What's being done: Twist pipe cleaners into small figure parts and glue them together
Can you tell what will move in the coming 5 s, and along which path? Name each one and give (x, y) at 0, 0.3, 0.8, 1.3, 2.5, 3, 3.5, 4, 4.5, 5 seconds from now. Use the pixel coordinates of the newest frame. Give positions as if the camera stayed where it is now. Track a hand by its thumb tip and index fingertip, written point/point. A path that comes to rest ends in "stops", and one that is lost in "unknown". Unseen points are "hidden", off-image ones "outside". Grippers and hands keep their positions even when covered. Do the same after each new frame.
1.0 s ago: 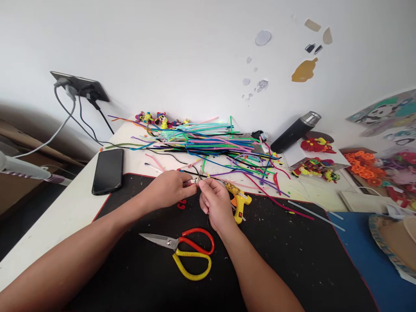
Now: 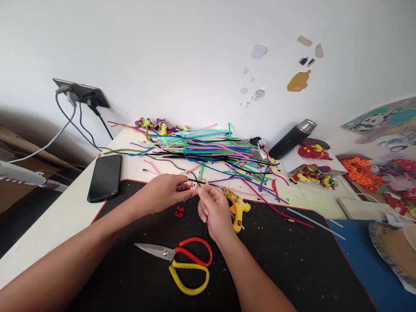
pink lighter: (185, 185) (169, 169) (162, 184) (152, 206) (156, 208) stops
short black pipe cleaner piece: (198, 186) (194, 191) (187, 199) (186, 198) (188, 196) (187, 196) (188, 197) (189, 192) (188, 194) (186, 197)
left hand: (196, 191)/(179, 194) (177, 173)/(171, 174) (162, 188)/(160, 189) (163, 198)/(163, 195) (178, 177)/(183, 172) (185, 191)/(189, 181) (181, 176)/(170, 188) (189, 194)/(190, 194) (186, 190)/(189, 193) (183, 180)/(182, 185)
right hand: (199, 186)/(199, 195) (198, 188)/(195, 199) (190, 196)/(189, 207) (191, 194)/(189, 204) (190, 192)/(190, 202) (190, 193)/(191, 203) (191, 193)/(190, 201) (190, 193)/(192, 203) (190, 193)/(191, 203) (190, 193)/(189, 202)

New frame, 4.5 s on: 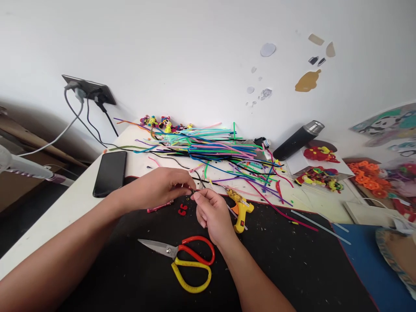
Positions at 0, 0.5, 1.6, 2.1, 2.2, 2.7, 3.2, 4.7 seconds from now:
short black pipe cleaner piece: (192, 192) (190, 195) (190, 196) (189, 197) (189, 196) (190, 196) (198, 189) (201, 187)
metal tweezers: hidden hidden hidden hidden hidden hidden (173, 188) (191, 186)
left hand: (191, 189)/(193, 192) (188, 178)/(186, 184) (187, 192)/(190, 187) (164, 175)/(168, 175) (164, 178)/(168, 177) (171, 170)/(169, 170) (194, 182)/(194, 179) (203, 192)/(200, 185)
right hand: (194, 192)/(194, 202) (194, 191)/(193, 201) (193, 192)/(192, 201) (193, 192)/(192, 202) (193, 192)/(192, 202) (192, 192)/(192, 201) (201, 186)/(199, 195) (203, 186)/(202, 196)

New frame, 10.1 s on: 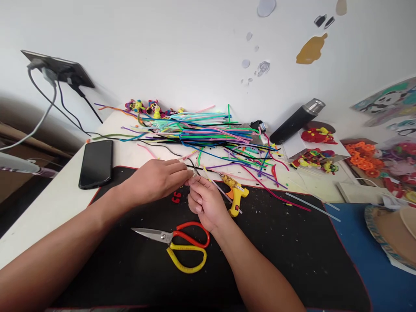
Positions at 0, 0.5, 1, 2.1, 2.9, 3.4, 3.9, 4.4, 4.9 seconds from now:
short black pipe cleaner piece: (192, 176) (190, 175) (189, 175) (190, 174) (189, 176) (182, 184) (179, 184) stops
metal tweezers: (180, 174) (179, 174) (178, 173) (178, 172) (178, 173) (157, 166) hidden hidden hidden
left hand: (188, 180)/(189, 180) (187, 175)/(189, 175) (186, 175)/(189, 175) (189, 176)/(189, 175) (187, 174)/(189, 174) (158, 167)/(159, 170) (177, 175)/(175, 179) (178, 182)/(176, 187) (172, 185)/(170, 190)
right hand: (188, 179)/(189, 186) (190, 175)/(190, 183) (189, 176)/(188, 183) (190, 176)/(190, 184) (189, 177)/(188, 184) (184, 180)/(186, 189) (180, 187)/(183, 194) stops

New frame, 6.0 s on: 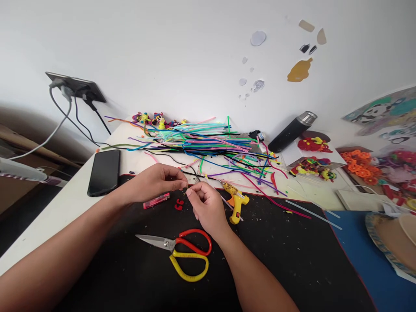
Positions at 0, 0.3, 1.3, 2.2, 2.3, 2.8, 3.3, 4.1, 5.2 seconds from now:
left hand: (189, 185)/(186, 189) (182, 191)/(179, 195) unknown

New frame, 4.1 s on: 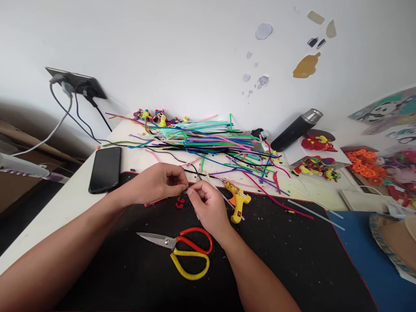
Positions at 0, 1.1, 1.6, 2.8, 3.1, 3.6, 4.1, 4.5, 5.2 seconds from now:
left hand: (186, 190)/(184, 191) (190, 185)/(186, 189) (186, 188)/(185, 189) (188, 190)/(185, 192) (188, 190)/(185, 192) (190, 190)/(187, 191) (191, 190)/(184, 192) (193, 186)/(192, 185) (195, 187)/(193, 188)
right hand: (188, 189)/(190, 198) (188, 187)/(191, 196) (186, 189)/(189, 198) (185, 193)/(188, 201) (185, 192)/(187, 201) (188, 189)/(188, 199) (188, 188)/(188, 196) (194, 183)/(193, 192) (195, 185)/(195, 193)

